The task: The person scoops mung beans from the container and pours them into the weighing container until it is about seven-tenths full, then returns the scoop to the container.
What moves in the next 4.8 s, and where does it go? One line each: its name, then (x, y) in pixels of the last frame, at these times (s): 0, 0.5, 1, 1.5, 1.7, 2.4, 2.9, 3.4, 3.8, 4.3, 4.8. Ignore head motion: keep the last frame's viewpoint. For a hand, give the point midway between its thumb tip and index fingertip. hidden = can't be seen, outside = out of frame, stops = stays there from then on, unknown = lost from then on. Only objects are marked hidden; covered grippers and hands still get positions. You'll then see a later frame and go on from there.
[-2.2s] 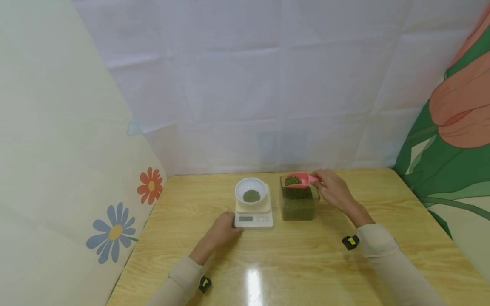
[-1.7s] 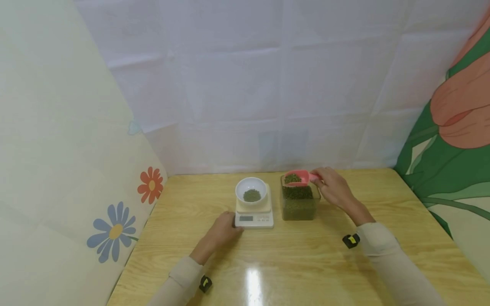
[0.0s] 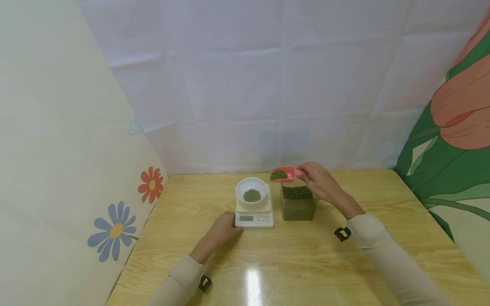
pink plastic scoop: (286, 173) (280, 174) (275, 176) (272, 177) (271, 177) (270, 178) stops
right hand: (299, 174) (292, 174) (287, 176) (284, 177) (283, 177) (282, 177) (280, 178) stops

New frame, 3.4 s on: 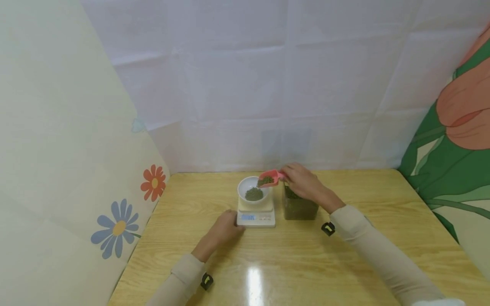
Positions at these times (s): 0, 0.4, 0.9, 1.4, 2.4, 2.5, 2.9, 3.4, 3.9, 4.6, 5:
pink plastic scoop: (272, 178) (272, 178) (272, 179) (271, 179) (271, 180) (271, 180) (273, 178) (278, 177) (288, 176) (301, 174) (307, 176)
right hand: (282, 178) (281, 179) (281, 179) (280, 179) (281, 179) (281, 179) (284, 177) (291, 177) (302, 176) (315, 175) (320, 176)

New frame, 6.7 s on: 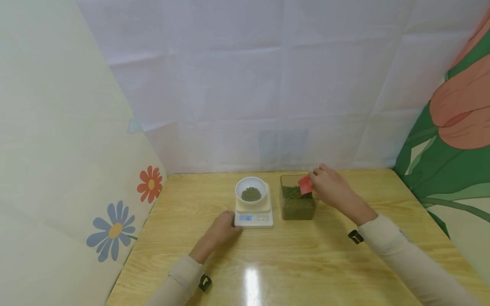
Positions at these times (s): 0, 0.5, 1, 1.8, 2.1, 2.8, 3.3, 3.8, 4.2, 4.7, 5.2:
pink plastic scoop: (306, 184) (305, 186) (304, 187) (301, 188) (302, 188) (302, 188) (301, 188) (299, 189) (297, 188) stops
right hand: (316, 186) (315, 187) (315, 187) (312, 188) (313, 189) (312, 188) (312, 188) (310, 187) stops

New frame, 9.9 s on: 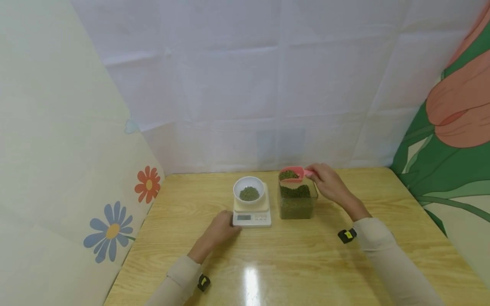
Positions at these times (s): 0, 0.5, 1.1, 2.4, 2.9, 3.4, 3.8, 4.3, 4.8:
pink plastic scoop: (295, 174) (290, 173) (286, 174) (270, 174) (268, 175) (267, 176) stops
right hand: (309, 173) (305, 173) (299, 174) (284, 174) (280, 175) (279, 177) stops

